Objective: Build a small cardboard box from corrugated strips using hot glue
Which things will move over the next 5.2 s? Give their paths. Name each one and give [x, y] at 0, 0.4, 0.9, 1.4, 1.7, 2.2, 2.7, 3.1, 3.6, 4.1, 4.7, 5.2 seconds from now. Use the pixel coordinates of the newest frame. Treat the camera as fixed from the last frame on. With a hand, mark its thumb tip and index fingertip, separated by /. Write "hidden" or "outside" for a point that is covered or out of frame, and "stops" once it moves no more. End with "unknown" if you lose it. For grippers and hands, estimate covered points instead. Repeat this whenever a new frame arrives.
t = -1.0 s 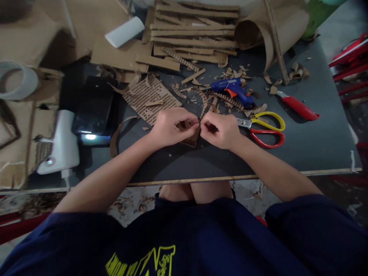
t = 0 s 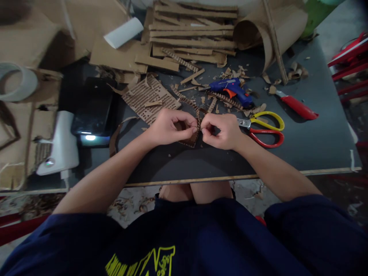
narrow corrugated cardboard strip: [197, 110] [195, 101] [195, 103] [194, 102] [188, 102] [194, 103] [193, 101] [191, 104] [189, 106] [186, 106] [186, 107] [184, 104]
thin brown paper liner strip: hidden [208, 96] [207, 97] [207, 99] [200, 97] [209, 98] [208, 93] [207, 96] [207, 97] [205, 99] [201, 106] [201, 98]
left hand: [197, 129]/[195, 130] [198, 120]/[195, 119] [199, 120]/[195, 121] [200, 121]/[195, 121] [201, 124]/[192, 121] [200, 120]/[192, 120] [195, 119]/[187, 126] [196, 120]/[187, 125] [199, 125]/[189, 130] [199, 126]/[188, 132] [198, 129]/[190, 132] [201, 127]/[191, 123]
right hand: [205, 131]/[206, 134] [200, 120]/[196, 113] [201, 117]/[198, 116] [200, 117]/[200, 118] [199, 117]/[198, 116] [200, 119]/[197, 120] [199, 120]/[195, 105] [199, 118]/[194, 116] [200, 118]/[198, 121] [199, 119]/[200, 122] [200, 120]/[202, 124] [196, 121]/[197, 119]

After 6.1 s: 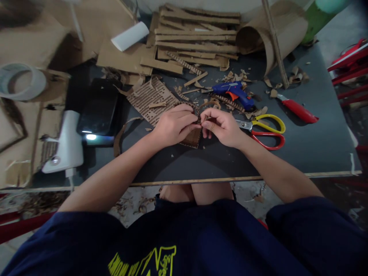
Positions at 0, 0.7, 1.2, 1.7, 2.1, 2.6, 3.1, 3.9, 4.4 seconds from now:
narrow corrugated cardboard strip: [194, 107] [193, 107] [193, 112] [197, 112] [197, 115] [199, 121] [195, 109] stops
thin brown paper liner strip: [211, 103] [212, 103] [211, 101] [212, 104] [207, 109] [208, 111] [212, 99] [211, 112] [208, 110]
left hand: [200, 127]/[195, 125] [199, 127]/[196, 125] [204, 130]/[192, 121] [201, 127]/[195, 124] [202, 129]/[198, 127] [201, 132]/[196, 134] [200, 126]/[195, 126] stops
right hand: [200, 125]/[201, 124] [199, 129]/[198, 113] [198, 123]/[200, 123] [199, 123]/[202, 123] [203, 120]/[205, 126] [208, 122]/[208, 128] [200, 127]/[202, 112] [199, 124]/[199, 125] [199, 122]/[200, 124]

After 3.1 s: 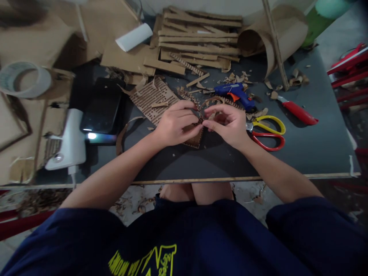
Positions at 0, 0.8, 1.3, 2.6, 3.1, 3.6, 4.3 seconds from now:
narrow corrugated cardboard strip: [197, 109] [199, 107] [198, 108] [198, 114] [203, 120] [202, 122] [189, 118]
thin brown paper liner strip: [214, 100] [213, 112] [210, 110] [208, 111] [208, 113] [211, 118] [258, 77]
left hand: [202, 126]/[197, 126] [203, 125]/[197, 125] [202, 125]/[198, 125] [200, 127]/[198, 126] [203, 130]/[203, 130] [201, 127]/[200, 126] [195, 123]/[190, 129]
right hand: [202, 127]/[204, 112] [201, 123]/[201, 125] [201, 122]/[202, 124] [205, 119]/[206, 125] [206, 124]/[209, 127] [216, 120]/[221, 126] [241, 97]/[249, 68]

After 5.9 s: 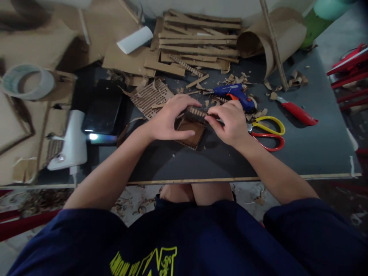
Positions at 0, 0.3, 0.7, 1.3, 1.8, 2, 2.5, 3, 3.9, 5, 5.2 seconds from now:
narrow corrugated cardboard strip: [198, 113] [196, 116] [200, 129] [197, 123] [198, 118] [198, 117] [198, 118] [206, 107] [195, 111] [198, 117] [197, 116]
small square cardboard box: [190, 133] [189, 133] [193, 142] [197, 135] [187, 141] [173, 141] [185, 140] [191, 140] [182, 124] [186, 129] [184, 129]
red and yellow scissors: [255, 130] [255, 130] [255, 130] [255, 130] [255, 130] [255, 130] [255, 130] [255, 130] [254, 128] [235, 140] [240, 134]
left hand: [196, 135]/[201, 110] [179, 155]/[199, 102] [181, 151]/[208, 114] [184, 113]/[192, 107] [187, 126]/[185, 123] [189, 122]/[189, 121] [190, 129]/[190, 126] [196, 123]/[196, 117] [194, 105]/[194, 113] [199, 110]/[196, 119] [199, 108]/[195, 118]
right hand: [204, 118]/[206, 117] [205, 121]/[201, 116] [201, 135]/[201, 131] [202, 129]/[198, 125] [204, 125]/[200, 122] [204, 124]/[201, 121] [204, 125]/[201, 122] [210, 114]/[208, 111] [274, 138]/[270, 128] [226, 156]/[234, 150] [233, 147]/[238, 145]

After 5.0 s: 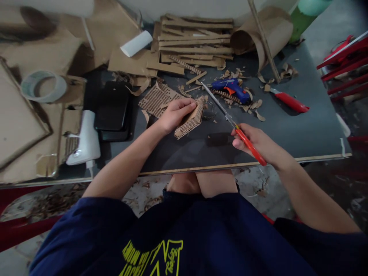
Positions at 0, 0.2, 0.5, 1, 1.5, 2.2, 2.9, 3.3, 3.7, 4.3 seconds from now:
narrow corrugated cardboard strip: [200, 109] [199, 107] [199, 110] [196, 113] [197, 112] [203, 113] [203, 113] [200, 107] [203, 115] [195, 124]
small square cardboard box: [189, 120] [188, 120] [188, 121] [186, 122] [186, 122] [195, 136] stops
red and yellow scissors: [235, 126] [238, 120] [229, 127] [225, 127] [226, 127] [247, 130] [252, 124] stops
short corrugated cardboard piece: hidden hidden hidden hidden hidden [198, 115] [187, 100] [191, 103] [188, 97] [188, 97]
left hand: [200, 102]/[197, 111] [201, 100]/[197, 111] [201, 104]/[199, 112] [200, 106]/[200, 113] [200, 105]/[200, 112] [201, 124]/[201, 123] [188, 104]/[186, 101] [190, 101]/[195, 98] [198, 122]/[197, 119] [188, 133]/[186, 126]
right hand: [227, 142]/[234, 138] [232, 132]/[237, 133] [214, 143]/[231, 134] [213, 137]/[230, 136] [215, 133]/[231, 137] [240, 136]/[255, 132] [213, 120]/[208, 115] [205, 110]/[196, 101] [208, 116]/[199, 113] [198, 123]/[195, 122]

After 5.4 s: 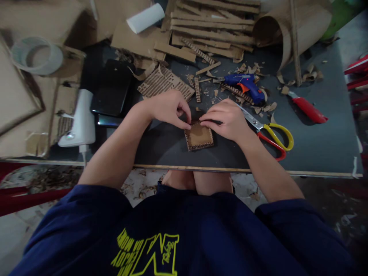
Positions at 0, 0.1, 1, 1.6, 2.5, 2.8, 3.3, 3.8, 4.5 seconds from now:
narrow corrugated cardboard strip: [197, 122] [197, 121] [200, 119] [207, 116] [214, 101] [218, 97] [207, 79] [201, 75] [202, 73]
red and yellow scissors: [262, 130] [262, 130] [262, 130] [262, 130] [261, 130] [263, 131] [250, 136] [237, 128] [224, 116]
left hand: [192, 126]/[189, 126] [191, 125]/[187, 125] [185, 121]/[184, 120] [205, 118]/[205, 117] [206, 104]/[206, 106] [210, 101]/[207, 105] [201, 82]/[198, 93] [195, 75]/[192, 91] [194, 76]/[197, 92]
right hand: [201, 122]/[199, 122] [203, 121]/[200, 120] [211, 115]/[207, 117] [211, 116]/[206, 116] [259, 123]/[259, 120] [269, 145]/[270, 138] [241, 152]/[253, 132] [231, 139]/[234, 144] [212, 122]/[228, 135]

